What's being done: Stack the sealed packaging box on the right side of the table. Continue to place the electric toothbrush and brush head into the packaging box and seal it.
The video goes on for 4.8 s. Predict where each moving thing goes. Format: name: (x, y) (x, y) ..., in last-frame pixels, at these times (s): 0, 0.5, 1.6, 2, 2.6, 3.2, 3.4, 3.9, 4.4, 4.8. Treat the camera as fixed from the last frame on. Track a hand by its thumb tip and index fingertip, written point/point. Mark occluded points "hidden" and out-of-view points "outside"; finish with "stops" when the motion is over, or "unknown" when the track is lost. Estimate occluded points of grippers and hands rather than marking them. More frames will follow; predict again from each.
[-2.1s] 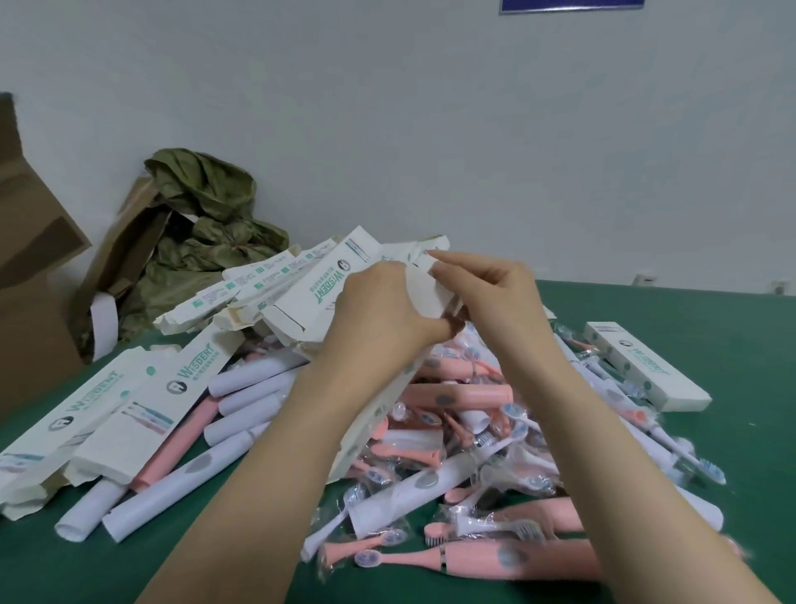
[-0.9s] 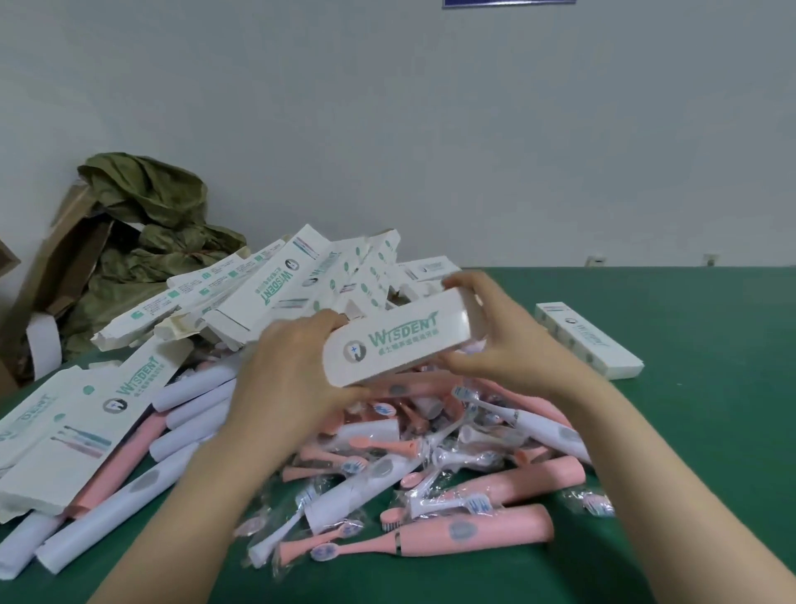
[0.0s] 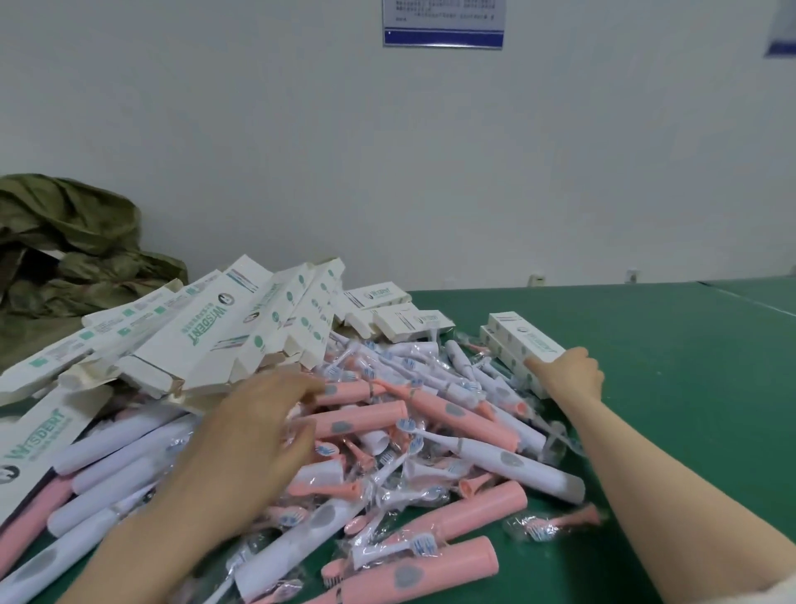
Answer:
white Wisdent toothbrush box: (252, 326) (244, 316) (252, 291) (300, 259) (217, 382) (209, 456) (212, 455) (114, 317) (199, 389) (222, 402)
left hand: (309, 428)/(327, 397) (265, 341)/(249, 314) (242, 326)/(145, 253) (347, 291)/(315, 210) (341, 326)/(321, 263) (337, 393)/(308, 326) (324, 392)/(298, 324) outside/(57, 209) (308, 390)/(264, 310) (341, 387)/(350, 322)
right hand: (528, 360)/(572, 363) (476, 328)/(493, 319) (351, 276)/(329, 365) (360, 195)/(317, 210) (323, 278)/(281, 250) (310, 334)/(278, 317) (296, 347)/(268, 317) (292, 373)/(282, 384) (309, 374)/(314, 348) (348, 327)/(327, 337)

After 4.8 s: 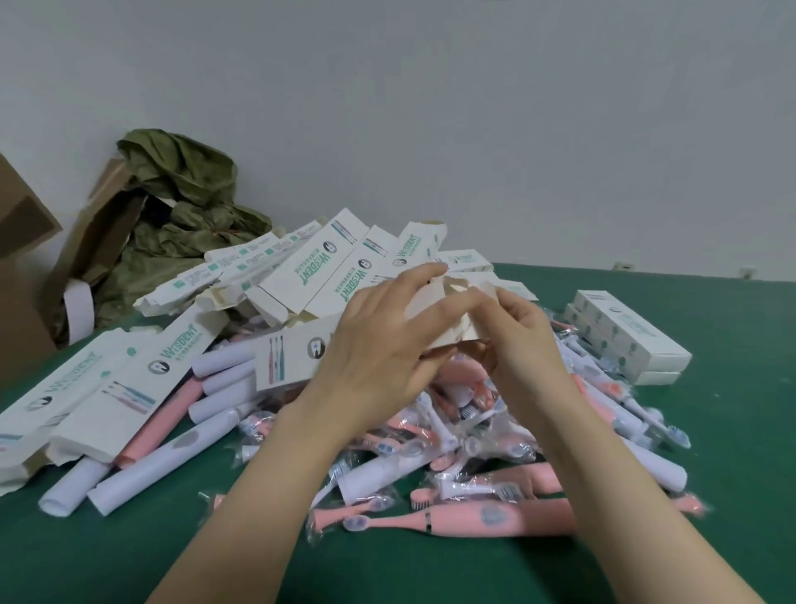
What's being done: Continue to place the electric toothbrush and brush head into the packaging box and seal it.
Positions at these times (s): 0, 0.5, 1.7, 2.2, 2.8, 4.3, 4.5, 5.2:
white Wisdent toothbrush box: (354, 339) (350, 335) (282, 390) (286, 402) (299, 391) (291, 408) (287, 407) (283, 406)
pink electric toothbrush: hidden hidden (442, 352) (484, 317) (433, 323) hidden hidden hidden
pink brush head in clear wrapper: hidden hidden hidden hidden hidden (454, 324) (413, 316) (385, 331)
left hand: (451, 345)/(470, 282) (475, 314)/(453, 291) (392, 351)/(369, 302) (403, 365)/(386, 320) (413, 362)/(391, 311) (395, 375)/(380, 327) (397, 372)/(380, 328) (395, 376)/(371, 324)
right hand: (464, 287)/(444, 294) (447, 302)/(437, 303) (484, 338)/(493, 321) (551, 290)/(574, 277) (466, 303)/(492, 282) (475, 300)/(483, 295) (437, 307)/(450, 299) (387, 328)/(394, 316)

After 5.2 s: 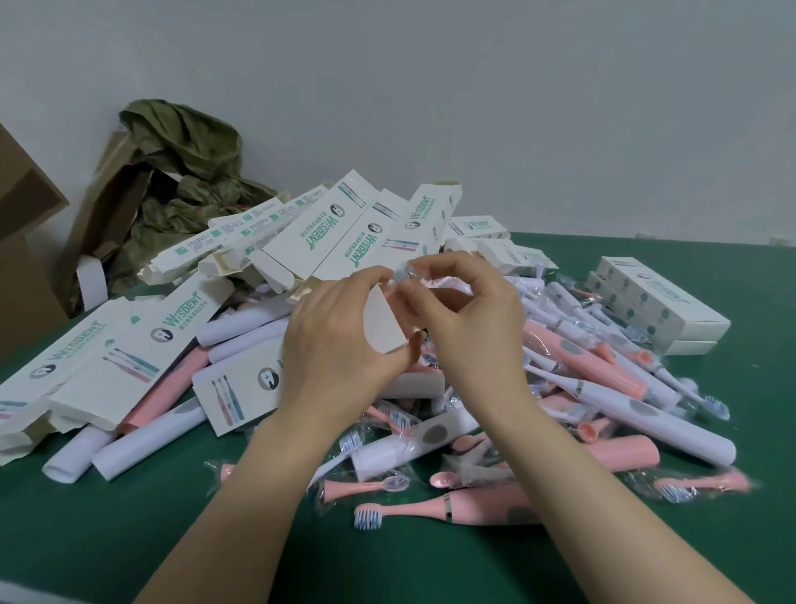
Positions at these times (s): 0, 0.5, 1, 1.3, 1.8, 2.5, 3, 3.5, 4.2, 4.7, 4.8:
white Wisdent toothbrush box: (292, 364) (293, 360) (286, 362) (295, 363) (297, 363) (293, 342) (314, 337) (339, 318) (367, 326) (376, 319) (394, 324)
pink brush head in clear wrapper: hidden hidden (424, 355) (422, 257) (432, 315) hidden hidden hidden hidden hidden hidden
left hand: (410, 333)/(384, 279) (414, 316)/(377, 264) (406, 327)/(373, 269) (423, 342)/(389, 288) (421, 338)/(400, 284) (413, 331)/(399, 285) (424, 339)/(401, 277) (447, 313)/(418, 271) (425, 348)/(402, 289) (433, 337)/(414, 286) (451, 346)/(433, 290)
right hand: (402, 281)/(410, 267) (425, 297)/(399, 283) (420, 353)/(438, 376) (431, 274)/(420, 281) (451, 312)/(438, 315) (403, 317)/(376, 310) (417, 325)/(390, 294) (439, 281)/(421, 271) (437, 294)/(427, 265) (438, 312)/(432, 249) (454, 311)/(444, 257)

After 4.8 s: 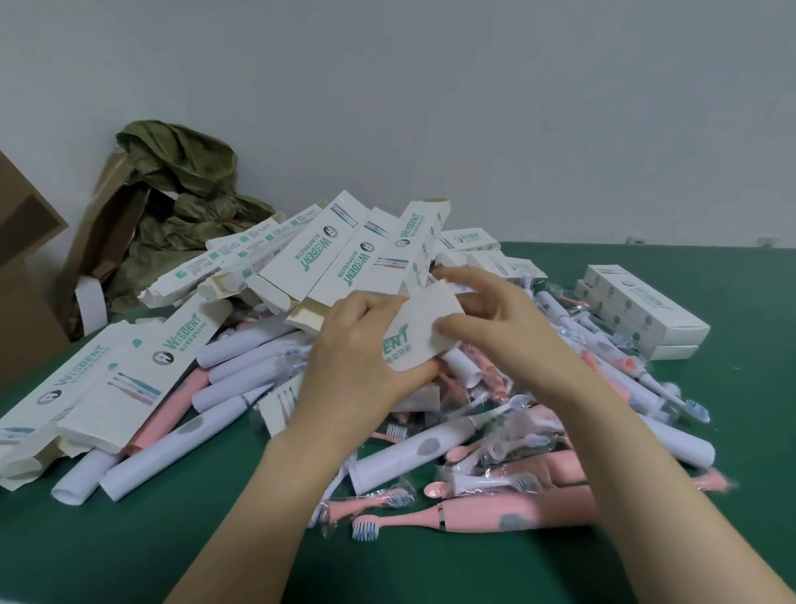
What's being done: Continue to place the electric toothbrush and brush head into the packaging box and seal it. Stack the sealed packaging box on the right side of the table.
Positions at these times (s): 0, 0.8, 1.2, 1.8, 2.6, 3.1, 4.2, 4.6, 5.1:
white Wisdent toothbrush box: (358, 361) (661, 269) (652, 282) stops
white Wisdent toothbrush box: (405, 249) (405, 249) (405, 249) (409, 254) (415, 190) (408, 212) (361, 197) (374, 309) (323, 268)
left hand: (436, 358)/(418, 305) (435, 355)/(445, 343) (442, 356)/(453, 346) (407, 282)/(375, 265) (437, 210)/(414, 149) (470, 230)/(421, 155) (321, 264)/(257, 219) (307, 379)/(296, 305) (331, 276)/(236, 213)
right hand: (438, 325)/(427, 273) (702, 273)/(721, 285) (688, 295)/(711, 318) (515, 306)/(508, 309) (410, 233)/(409, 167) (447, 171)/(425, 115) (494, 225)/(486, 253) (481, 234)/(448, 244) (502, 252)/(500, 236)

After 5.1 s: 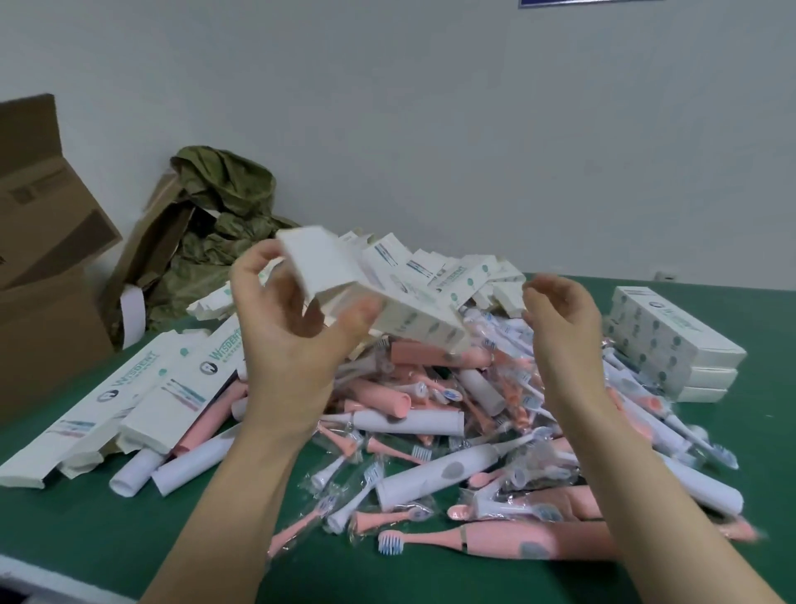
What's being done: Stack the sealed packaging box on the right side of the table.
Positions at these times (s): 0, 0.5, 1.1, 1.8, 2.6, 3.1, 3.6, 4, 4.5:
white Wisdent toothbrush box: (373, 296) (426, 299) (402, 321) (432, 256) (420, 302) (405, 293) (350, 337) (359, 353) (371, 329)
pink electric toothbrush: (450, 355) (450, 355) (450, 355) (450, 355) (450, 355) (450, 355) (450, 355) (436, 348) (602, 195)
left hand: (380, 304)/(302, 246) (530, 276)/(511, 200) (502, 284)/(474, 241) (446, 214)/(394, 177) (402, 349)/(338, 248) (435, 313)/(445, 245) (351, 236)/(372, 266) (406, 266)/(374, 286) (418, 308)/(423, 279)
right hand: (530, 285)/(528, 271) (538, 223)/(518, 174) (506, 257)/(490, 214) (484, 300)/(460, 330) (506, 272)/(507, 298) (474, 236)/(441, 265) (449, 278)/(439, 290) (447, 345)/(438, 336) (617, 181)/(666, 170)

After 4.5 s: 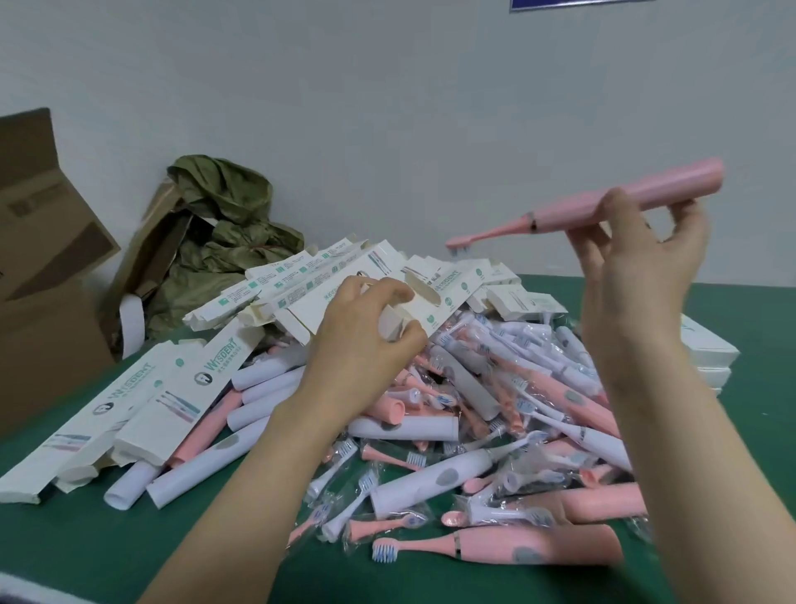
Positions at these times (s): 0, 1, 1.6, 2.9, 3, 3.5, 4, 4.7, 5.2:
white Wisdent toothbrush box: (367, 342) (372, 365) (374, 386) (372, 401) (374, 401) (379, 387) (376, 389) (361, 389) (352, 387)
pink brush head in clear wrapper: hidden hidden (465, 396) (485, 327) (487, 325) (473, 316) hidden hidden hidden
pink brush head in clear wrapper: (392, 458) (392, 458) (392, 458) (392, 458) (392, 458) (392, 458) (392, 458) (395, 461) (463, 388)
left hand: (412, 320)/(417, 292) (432, 335)/(417, 291) (457, 361)/(435, 310) (465, 369)/(455, 344) (466, 367)/(456, 338) (459, 363)/(443, 303) (453, 360)/(437, 295) (434, 364)/(414, 299) (433, 364)/(410, 294)
right hand: (604, 194)/(653, 182) (483, 354)/(468, 361) (482, 381)/(497, 391) (489, 322)/(511, 305) (494, 322)/(516, 304) (473, 309)/(493, 295) (451, 323)/(439, 324) (410, 448)/(416, 428) (460, 384)/(474, 390)

